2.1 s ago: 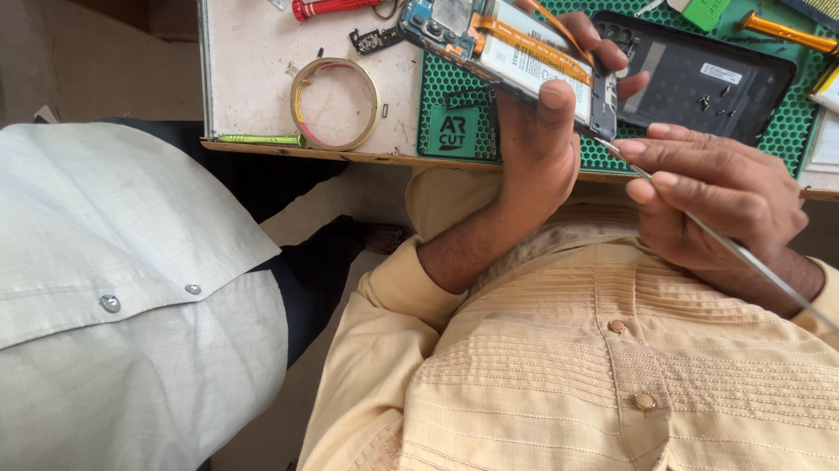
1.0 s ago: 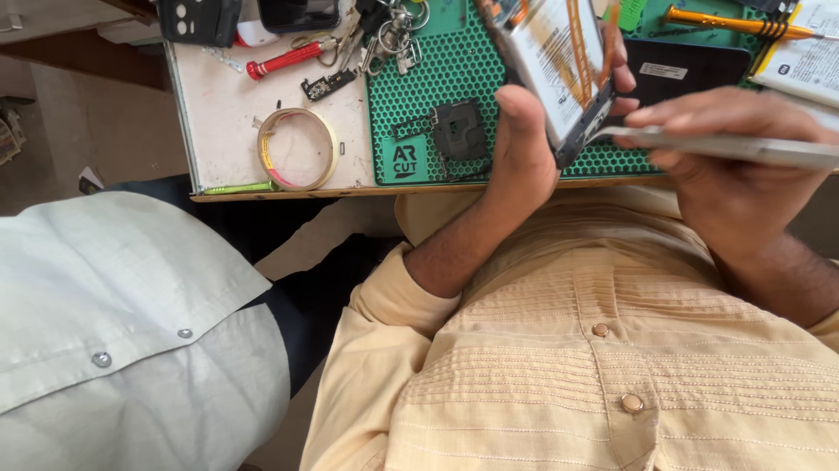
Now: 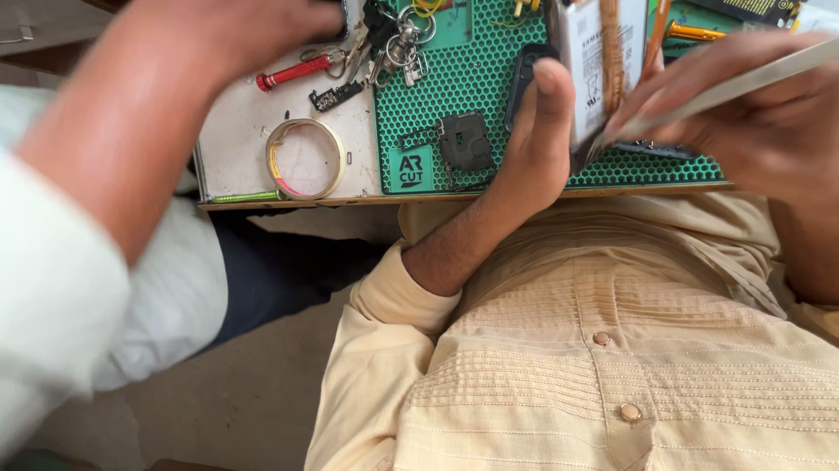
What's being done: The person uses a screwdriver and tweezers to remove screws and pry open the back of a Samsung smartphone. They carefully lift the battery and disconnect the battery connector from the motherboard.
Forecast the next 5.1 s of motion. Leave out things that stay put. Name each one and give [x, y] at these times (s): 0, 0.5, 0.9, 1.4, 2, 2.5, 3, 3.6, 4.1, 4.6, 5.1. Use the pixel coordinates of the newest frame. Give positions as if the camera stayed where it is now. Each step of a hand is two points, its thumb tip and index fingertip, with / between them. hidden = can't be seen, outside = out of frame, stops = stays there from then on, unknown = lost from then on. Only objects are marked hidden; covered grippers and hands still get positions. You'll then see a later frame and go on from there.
opened Samsung smartphone: [603, 59] [594, 36] [591, 38] [593, 39] [627, 60] [630, 61] [639, 57] [618, 60] [636, 61] [612, 63] [583, 67]
curved metal tweezers: [728, 89] [730, 101] [717, 155] [714, 158] [653, 166] [712, 147] [715, 105] [724, 149] [721, 94] [743, 68] [634, 203]
black plastic speaker cover: [593, 147] [591, 124] [586, 131] [583, 134] [593, 159] [597, 157] [602, 156] [601, 146] [606, 160] [604, 152] [587, 154]
left hand: [542, 80]/[616, 65] [505, 35]/[631, 34] [498, 47]/[632, 28] [502, 47]/[637, 41] [545, 59]/[663, 34] [559, 58]/[664, 30] [568, 56]/[662, 51] [532, 44]/[658, 56] [564, 67]/[668, 88] [538, 57]/[659, 73] [535, 92]/[607, 51]
right hand: [644, 123]/[649, 111] [654, 110]/[666, 94] [630, 128]/[644, 120] [632, 136]/[640, 130] [672, 195]/[632, 184] [662, 161]/[637, 144] [646, 140]/[641, 130] [641, 146]/[661, 130] [653, 120]/[664, 111] [716, 95]/[691, 90] [602, 195]/[605, 136]

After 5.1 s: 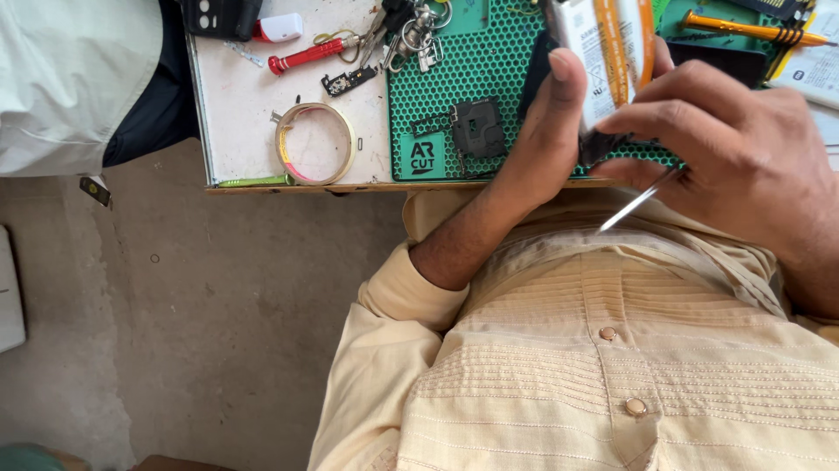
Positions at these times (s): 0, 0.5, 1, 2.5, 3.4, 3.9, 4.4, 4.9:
opened Samsung smartphone: [603, 55] [616, 53] [607, 12] outside outside outside outside outside
curved metal tweezers: [649, 194] [663, 175] [668, 89] [772, 225] outside outside outside outside
black plastic speaker cover: [603, 144] [621, 140] [636, 49] [747, 121] outside [825, 27] outside outside
left hand: [555, 78]/[625, 43] [571, 75]/[615, 60] [591, 15]/outside outside outside outside outside outside
right hand: [616, 185]/[623, 125] [631, 171]/[636, 113] [633, 100]/[636, 58] [731, 205]/[726, 165] [828, 94]/[836, 58] outside outside outside

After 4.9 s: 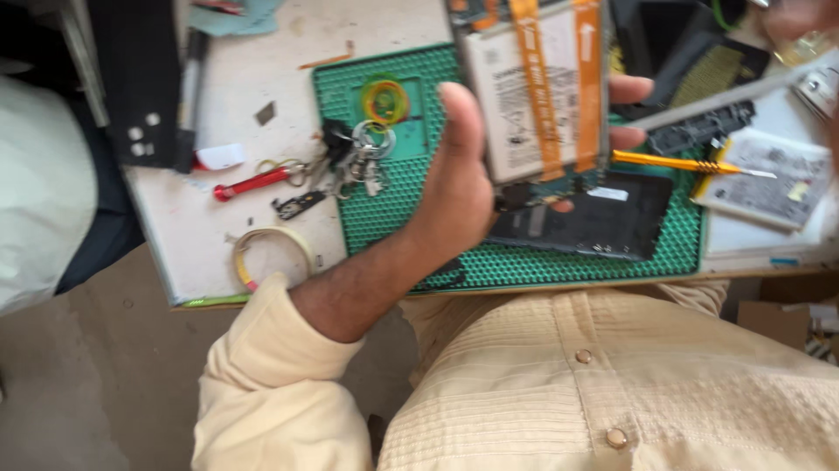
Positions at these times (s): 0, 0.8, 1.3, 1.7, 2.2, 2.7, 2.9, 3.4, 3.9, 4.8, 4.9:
opened Samsung smartphone: [535, 85] [583, 61] [581, 63] [579, 55] [587, 62] [594, 65] [594, 65] [596, 63] [596, 63] [598, 70] [605, 74]
left hand: [442, 99]/[592, 66] [568, 150]/[568, 53] [591, 142]/[581, 70] [594, 141]/[577, 72] [557, 109]/[573, 59] [547, 98]/[578, 67] [545, 98]/[578, 67] [546, 99]/[580, 72] [579, 136]/[577, 75] [599, 137]/[588, 100] [600, 142]/[594, 102]
right hand: [729, 107]/[736, 64] [631, 142]/outside [624, 136]/outside [626, 136]/outside [640, 114]/outside [637, 121]/[612, 2] [638, 122]/[617, 1] [640, 122]/[616, 6] [640, 123]/[609, 24] [636, 130]/[602, 57] [641, 133]/[603, 62]

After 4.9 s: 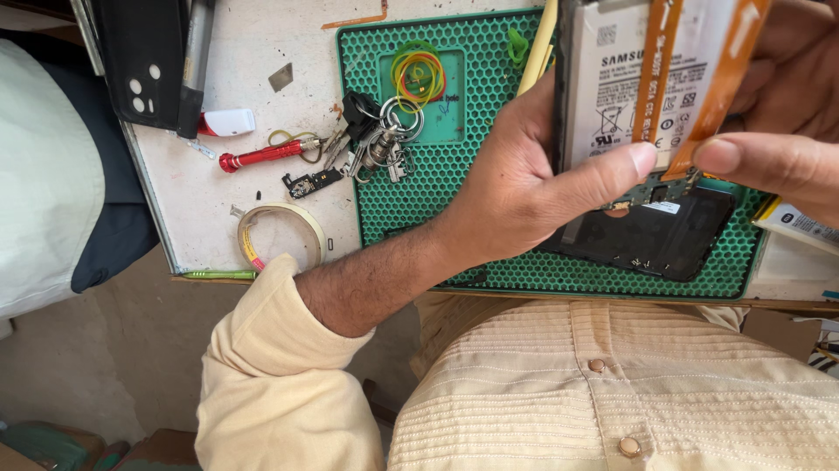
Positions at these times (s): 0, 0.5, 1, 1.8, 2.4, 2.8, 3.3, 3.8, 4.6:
left hand: [637, 166]/[636, 117] [642, 179]/[642, 122] [643, 178]/[644, 114] [643, 178]/[642, 114] [645, 178]/[644, 115] [644, 179]/[639, 116] [644, 178]/[640, 115] [635, 176]/[639, 113] [519, 52]/[656, 50]
right hand: [685, 158]/[651, 68] [685, 161]/[659, 77] [688, 149]/[664, 57] [687, 164]/[652, 101] [688, 159]/[655, 88] [685, 159]/[651, 94] [688, 161]/[653, 94] [693, 156]/[655, 101] [716, 128]/[679, 121]

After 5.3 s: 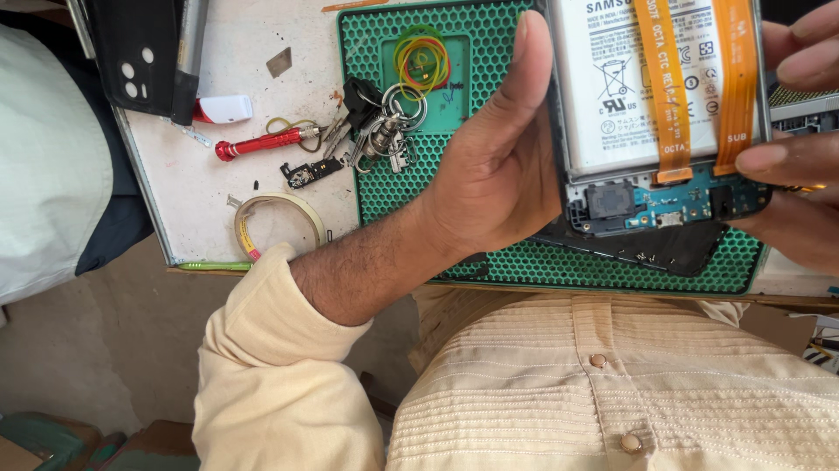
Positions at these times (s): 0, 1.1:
left hand: [518, 32]/[665, 52] [520, 54]/[617, 65]

